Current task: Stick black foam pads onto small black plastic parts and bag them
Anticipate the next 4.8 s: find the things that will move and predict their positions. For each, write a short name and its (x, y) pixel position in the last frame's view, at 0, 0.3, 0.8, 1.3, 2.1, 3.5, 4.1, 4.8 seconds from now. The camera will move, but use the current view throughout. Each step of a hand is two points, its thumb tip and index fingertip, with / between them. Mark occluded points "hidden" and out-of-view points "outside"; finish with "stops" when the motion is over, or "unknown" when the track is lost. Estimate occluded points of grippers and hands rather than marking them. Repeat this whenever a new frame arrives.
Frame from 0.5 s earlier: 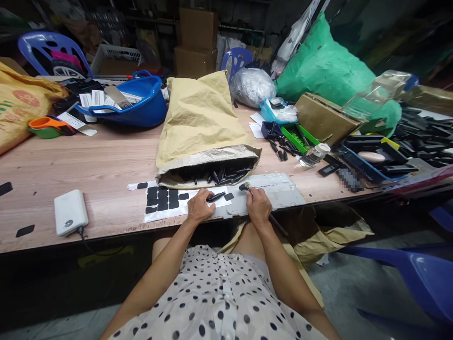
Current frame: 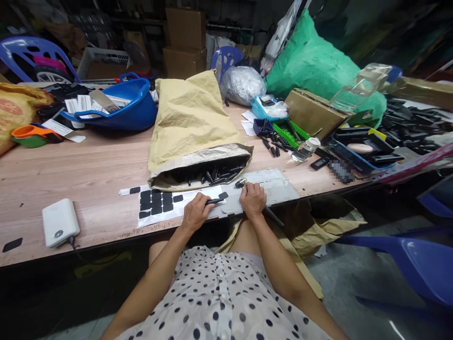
slim black plastic part: (214, 201) (219, 237) hidden hidden hidden hidden hidden hidden
slim black plastic part: hidden hidden hidden (188, 182) (206, 197) (209, 198) (211, 209) hidden
left hand: (211, 204)/(213, 202) (213, 236)/(216, 236) (196, 191)/(197, 191) (188, 188)/(186, 188) (207, 200)/(207, 197) (209, 202)/(210, 197) (211, 213)/(212, 209) (211, 177)/(207, 181)

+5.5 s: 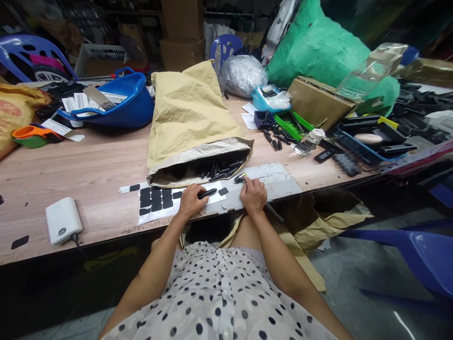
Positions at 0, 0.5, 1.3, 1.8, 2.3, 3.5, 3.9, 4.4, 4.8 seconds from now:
small hammer with black handle: (240, 178) (225, 182) (217, 190) (244, 179) (243, 177) (242, 176) (242, 177) (243, 177) (215, 187)
slim black plastic part: (207, 193) (207, 193) (207, 193) (209, 194) (213, 204) hidden hidden hidden hidden
left hand: (205, 197)/(206, 194) (208, 195)/(208, 193) (209, 195)/(209, 192) (210, 196)/(211, 191) (214, 207)/(215, 206) (177, 177)/(171, 177) (205, 195)/(205, 192) (208, 195)/(208, 192) (209, 194)/(210, 192)
right hand: (245, 185)/(243, 178) (230, 189)/(224, 182) (224, 194)/(218, 188) (251, 184)/(247, 179) (248, 183)/(247, 177) (247, 183)/(245, 178) (247, 183)/(245, 177) (248, 183)/(246, 178) (222, 193)/(214, 187)

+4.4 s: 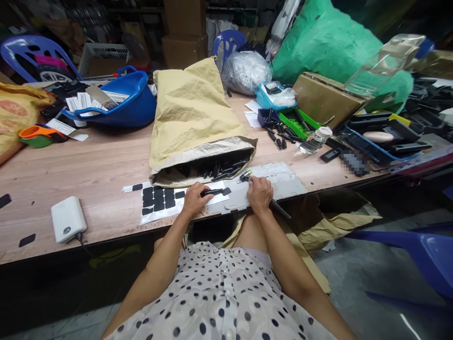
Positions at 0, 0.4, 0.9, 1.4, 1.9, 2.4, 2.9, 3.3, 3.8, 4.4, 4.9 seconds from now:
small hammer with black handle: (246, 177) (217, 187) (221, 184) (241, 179) (247, 176) (246, 176) (245, 176) (244, 176) (245, 176) (230, 180) (211, 191)
slim black plastic part: (212, 192) (209, 192) (212, 191) (214, 192) (213, 190) (222, 212) hidden hidden hidden hidden hidden
slim black plastic part: hidden hidden hidden hidden hidden hidden hidden (218, 176) (211, 191) (210, 192) (206, 193)
left hand: (210, 194)/(211, 191) (212, 194)/(212, 191) (212, 193)/(213, 191) (213, 195)/(213, 190) (211, 192)/(212, 191) (217, 213)/(220, 213) (219, 233)/(216, 235) (218, 179)/(218, 176) (211, 192)/(210, 190) stops
right hand: (251, 183)/(249, 178) (224, 193)/(217, 186) (227, 192)/(219, 185) (248, 186)/(242, 179) (252, 183)/(250, 177) (251, 182)/(249, 176) (250, 182)/(249, 177) (250, 182)/(248, 177) (250, 183)/(248, 177) (235, 187)/(229, 179) (220, 195)/(213, 188)

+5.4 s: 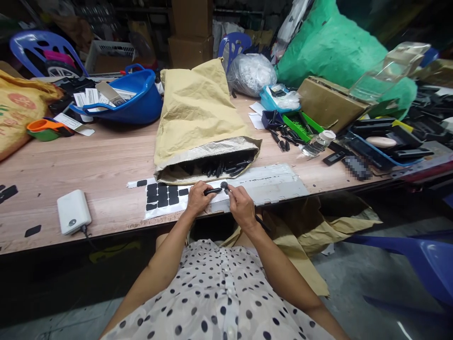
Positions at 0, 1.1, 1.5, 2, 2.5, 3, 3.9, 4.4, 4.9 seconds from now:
small hammer with black handle: (224, 186) (245, 178) (244, 179) (243, 179) (243, 179) (243, 178) (218, 189) (247, 179) (247, 178)
slim black plastic part: (213, 191) (223, 215) hidden hidden hidden hidden hidden hidden hidden
left hand: (212, 194)/(213, 191) (222, 218)/(223, 215) (215, 235)/(216, 230) (216, 172)/(213, 170) (210, 191)/(212, 188) stops
right hand: (231, 191)/(224, 185) (250, 185)/(248, 180) (249, 185)/(247, 180) (248, 185)/(246, 180) (248, 185)/(247, 180) (246, 184)/(241, 178) (225, 192)/(218, 186) (253, 184)/(249, 179) (252, 183)/(250, 178)

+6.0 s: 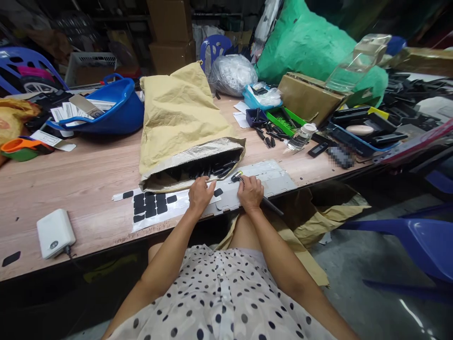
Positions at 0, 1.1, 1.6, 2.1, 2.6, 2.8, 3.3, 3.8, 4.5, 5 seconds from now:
small hammer with black handle: (236, 177) (238, 177) (224, 182) (208, 192) (222, 183) (232, 181) stops
slim black plastic part: hidden (204, 192) (205, 193) (202, 194) (207, 193) (207, 193) (206, 192) (210, 205) hidden hidden
left hand: (214, 182)/(211, 183) (204, 197)/(204, 193) (205, 196)/(205, 192) (206, 196)/(207, 193) (206, 196)/(207, 193) (207, 197)/(208, 191) (204, 191)/(206, 193) (209, 208)/(211, 206) (217, 228)/(219, 227) (202, 177)/(197, 177)
right hand: (242, 182)/(240, 177) (242, 182)/(241, 177) (230, 187)/(224, 181) (216, 194)/(209, 189) (228, 188)/(222, 182) (238, 185)/(233, 180) stops

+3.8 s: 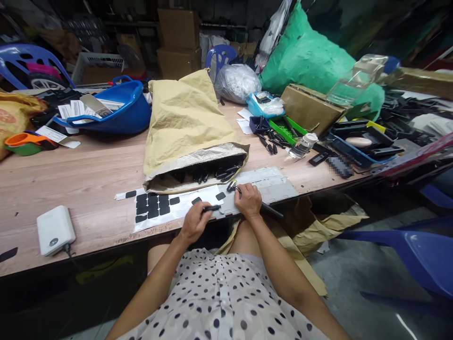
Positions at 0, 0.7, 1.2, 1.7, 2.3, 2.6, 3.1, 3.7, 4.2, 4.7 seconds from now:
small hammer with black handle: (231, 187) (233, 186) (231, 187) (232, 186) (211, 193) (210, 194) (224, 186) (240, 181) stops
slim black plastic part: hidden hidden (199, 177) (207, 196) (203, 196) (203, 197) (208, 195) (208, 196) (213, 232) hidden
left hand: (210, 211)/(212, 210) (217, 232)/(219, 231) (203, 180)/(199, 180) (206, 200)/(206, 197) (207, 198)/(209, 196) (208, 197)/(210, 196) (208, 198)/(209, 195) (208, 198)/(208, 196) (211, 236)/(212, 233) (211, 186)/(208, 184)
right hand: (238, 190)/(236, 187) (238, 191)/(236, 187) (237, 190)/(236, 187) (238, 189)/(236, 186) (217, 198)/(210, 193) (217, 197)/(210, 192) (229, 191)/(223, 186) (245, 186)/(243, 181) stops

